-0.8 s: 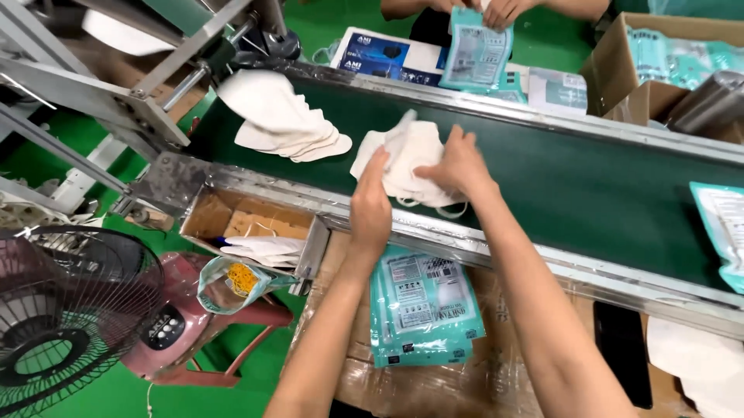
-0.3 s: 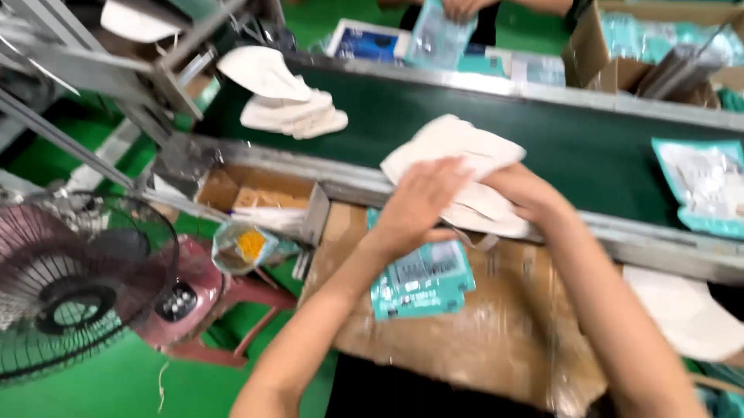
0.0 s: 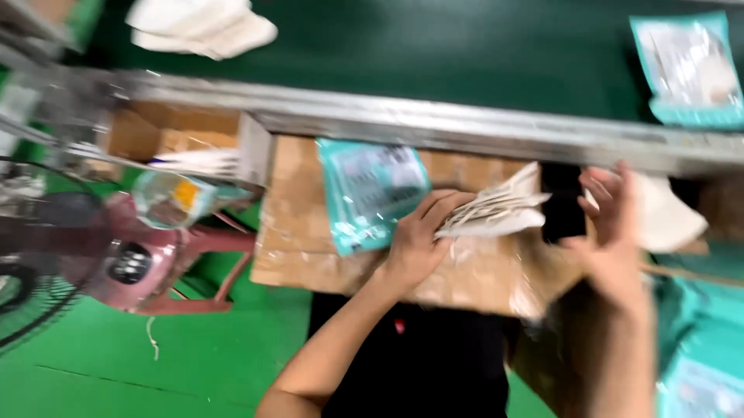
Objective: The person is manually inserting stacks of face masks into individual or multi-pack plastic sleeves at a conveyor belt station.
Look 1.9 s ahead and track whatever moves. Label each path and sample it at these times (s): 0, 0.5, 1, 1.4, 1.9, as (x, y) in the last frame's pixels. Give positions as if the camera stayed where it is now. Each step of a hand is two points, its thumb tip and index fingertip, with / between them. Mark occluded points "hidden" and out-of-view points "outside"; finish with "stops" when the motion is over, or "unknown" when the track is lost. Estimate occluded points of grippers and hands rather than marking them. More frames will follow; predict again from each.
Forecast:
stack of white face masks: (495, 209) (516, 256) (517, 249) (466, 228) (434, 254)
teal printed plastic sleeve: (374, 186) (374, 186) (374, 186) (379, 190) (393, 195)
left hand: (461, 222)/(466, 188) (508, 278)/(492, 206) (489, 258)/(484, 211) (395, 227)/(401, 216) (408, 222)/(408, 214)
right hand: (552, 241)/(566, 177) (509, 271)/(561, 213) (513, 263)/(518, 240) (492, 222)/(496, 206) (440, 240)/(446, 237)

